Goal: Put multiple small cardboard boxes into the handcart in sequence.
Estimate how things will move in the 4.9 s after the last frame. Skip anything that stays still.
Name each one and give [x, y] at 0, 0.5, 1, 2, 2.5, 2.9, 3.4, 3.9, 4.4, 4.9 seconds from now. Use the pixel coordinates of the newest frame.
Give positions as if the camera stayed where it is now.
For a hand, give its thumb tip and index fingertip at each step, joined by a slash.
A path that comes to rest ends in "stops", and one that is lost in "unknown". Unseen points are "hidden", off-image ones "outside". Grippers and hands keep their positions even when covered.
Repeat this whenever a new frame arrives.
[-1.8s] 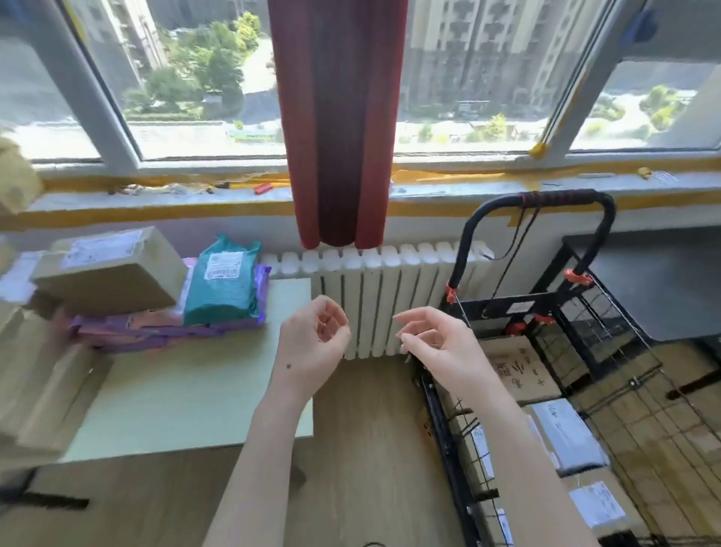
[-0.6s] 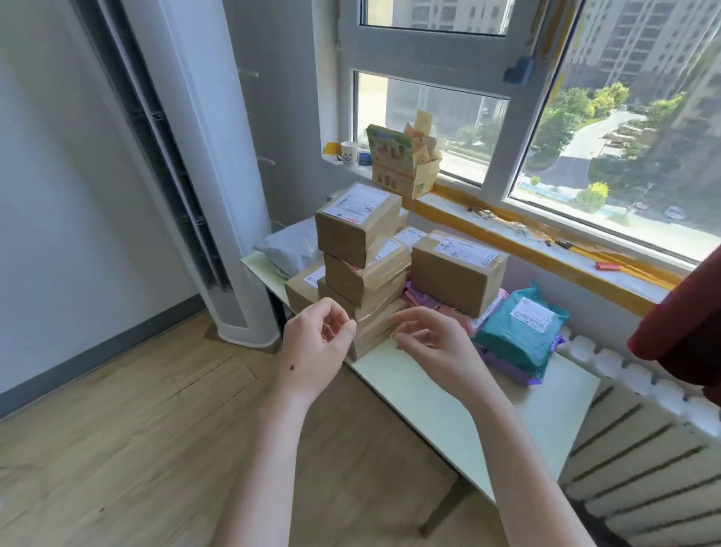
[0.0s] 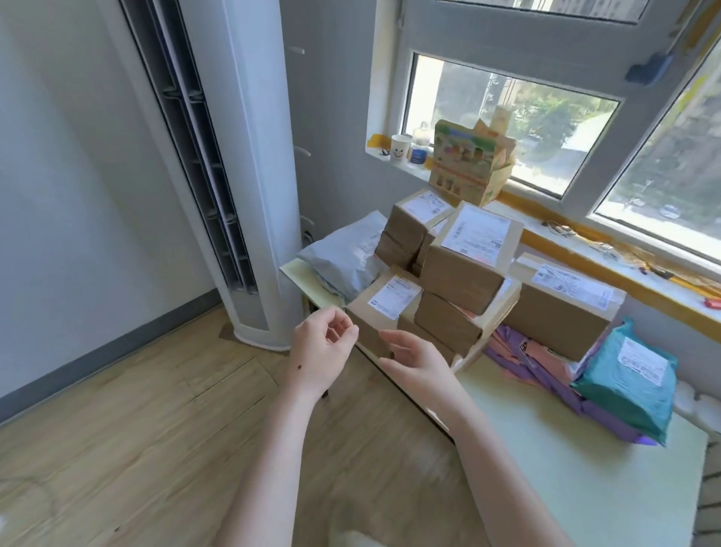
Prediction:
flat cardboard box with yellow-marked label: [386, 307] [386, 307] [386, 307] [376, 313] [360, 303] [348, 216] [347, 85] [441, 177] outside outside
left hand: [352, 326]/[350, 337] [344, 289]/[342, 293] [354, 305]/[359, 305] [342, 305]/[344, 307] [318, 301]/[321, 300] [280, 218]/[308, 222] [247, 105]/[306, 108] [297, 165]/[377, 166] [533, 463]/[604, 468] outside
right hand: [380, 359]/[375, 332] [349, 314]/[368, 292] [360, 326]/[382, 310] [363, 341]/[376, 355] [339, 328]/[348, 343] [321, 255]/[345, 268] [284, 126]/[355, 154] [334, 232]/[437, 267] outside outside

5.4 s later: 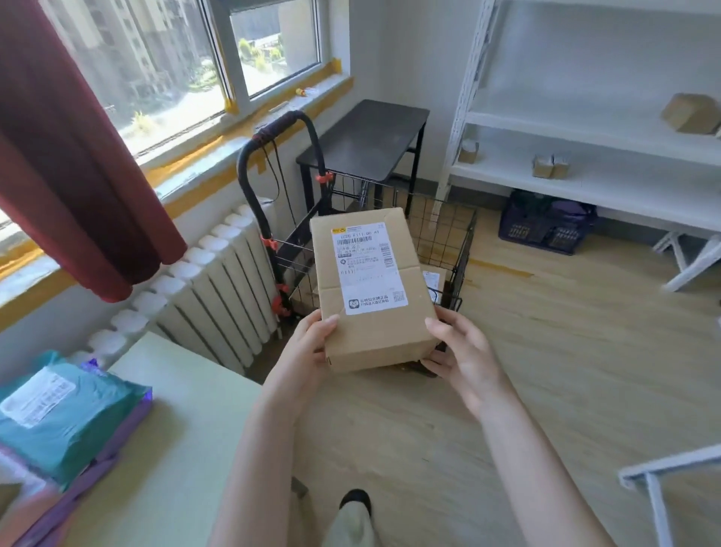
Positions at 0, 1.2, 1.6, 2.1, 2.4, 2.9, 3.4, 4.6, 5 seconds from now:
flat cardboard box with yellow-marked label: [372, 288] [408, 203] [403, 215] [398, 234] [393, 247] [391, 253] [368, 242] [350, 236] [351, 238]
left hand: [341, 322]/[338, 309] [398, 199]/[385, 215] [392, 202]/[365, 214] [376, 227]/[372, 227] [374, 243]/[369, 241] [370, 250]/[367, 248] [350, 239]/[348, 235] [338, 239]/[328, 227] [355, 206]/[356, 206]
right hand: [424, 323]/[422, 307] [433, 205]/[441, 219] [427, 220]/[441, 227] [417, 233]/[424, 233] [414, 245]/[415, 244] [411, 255]/[413, 252] [385, 250]/[391, 245] [364, 246]/[375, 243] [375, 208]/[373, 203]

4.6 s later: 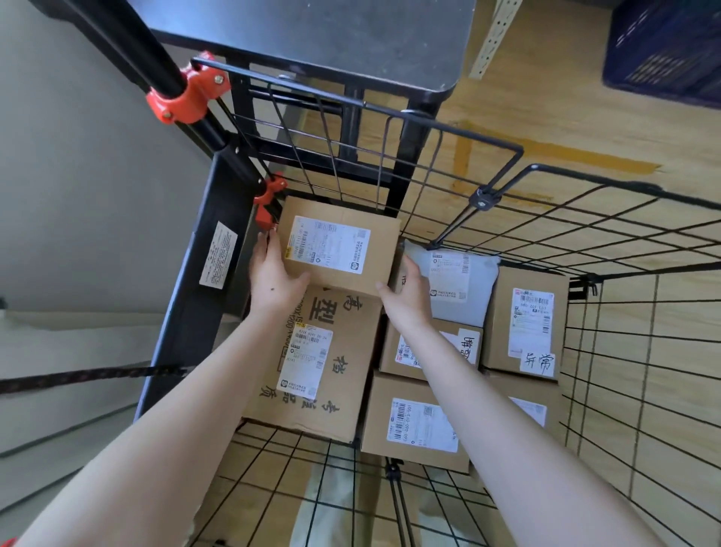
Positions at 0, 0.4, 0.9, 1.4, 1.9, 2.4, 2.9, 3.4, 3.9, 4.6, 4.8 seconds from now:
flat cardboard box with yellow-marked label: [337, 246] outside stops
left hand: [306, 272]/[269, 229] [358, 284]/[361, 278] unknown
right hand: [381, 281]/[404, 255] [450, 296]/[434, 267] unknown

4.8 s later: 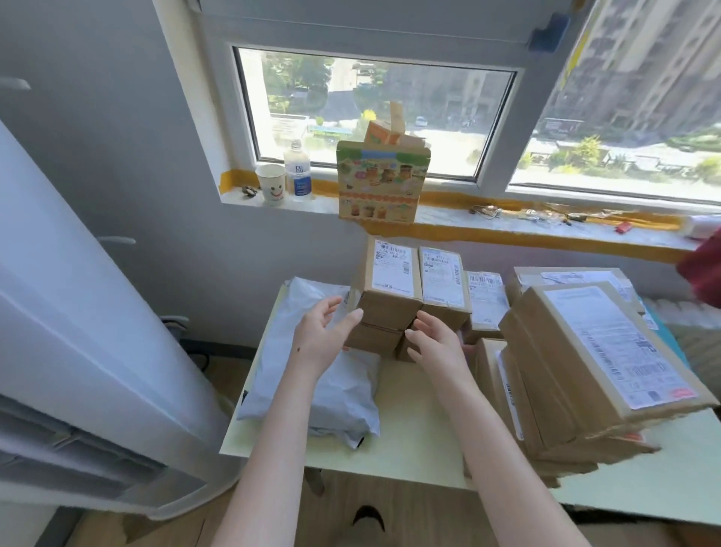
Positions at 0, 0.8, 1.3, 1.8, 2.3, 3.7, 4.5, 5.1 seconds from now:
small cardboard box with white 400A label: [390, 281] [379, 274] [366, 257] [396, 244] [585, 328] hidden outside outside
left hand: [358, 310]/[344, 295] [361, 281]/[360, 288] [343, 278]/[349, 278] [348, 269]/[360, 256] [452, 339]/[489, 310] outside outside outside
right hand: [406, 333]/[417, 311] [389, 326]/[401, 311] [386, 288]/[393, 291] [410, 299]/[423, 301] [591, 487]/[630, 478] unknown

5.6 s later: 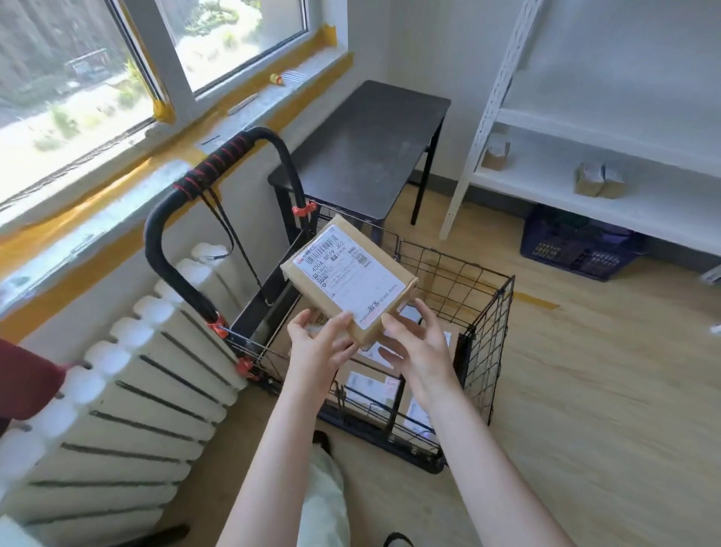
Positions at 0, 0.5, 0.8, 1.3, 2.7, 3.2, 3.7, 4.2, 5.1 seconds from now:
small cardboard box with white 400A label: [349, 277] [322, 268] [326, 296] [325, 331] [317, 324] stops
left hand: [352, 315]/[315, 304] [299, 251]/[281, 250] [300, 276]/[293, 279] [308, 315]/[300, 316] [308, 289]/[303, 289] [305, 235]/[302, 234] [316, 288]/[320, 256] [205, 490]/[203, 428] unknown
right hand: [377, 321]/[405, 296] [331, 274]/[357, 264] [331, 296]/[341, 285] [322, 328]/[339, 323] [329, 294]/[330, 292] [322, 252]/[318, 242] [353, 269]/[334, 244] [294, 383]/[225, 388] unknown

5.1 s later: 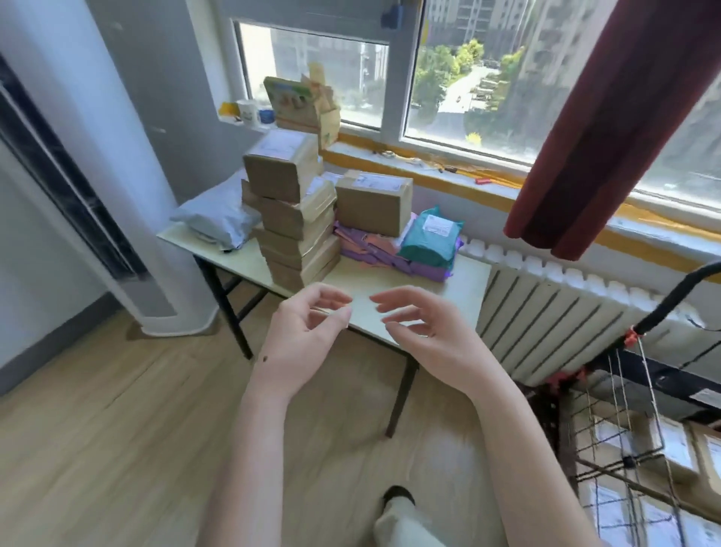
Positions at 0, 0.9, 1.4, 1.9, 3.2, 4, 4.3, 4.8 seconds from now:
small cardboard box with red-marked 682 label: hidden [262, 185] [262, 185] [262, 185] [261, 172] [214, 105] [191, 76] [180, 83]
left hand: [349, 306]/[354, 303] [200, 182]/[212, 190] [171, 162]/[181, 171] [187, 152]/[201, 168] [244, 169]/[251, 173] [183, 109]/[210, 108] [151, 76]/[187, 79] [143, 83]/[187, 87]
right hand: [387, 322]/[369, 301] [229, 200]/[211, 184] [190, 179]/[190, 164] [202, 168]/[224, 163] [250, 184]/[265, 184] [195, 119]/[218, 120] [168, 105]/[197, 97] [141, 117]/[184, 110]

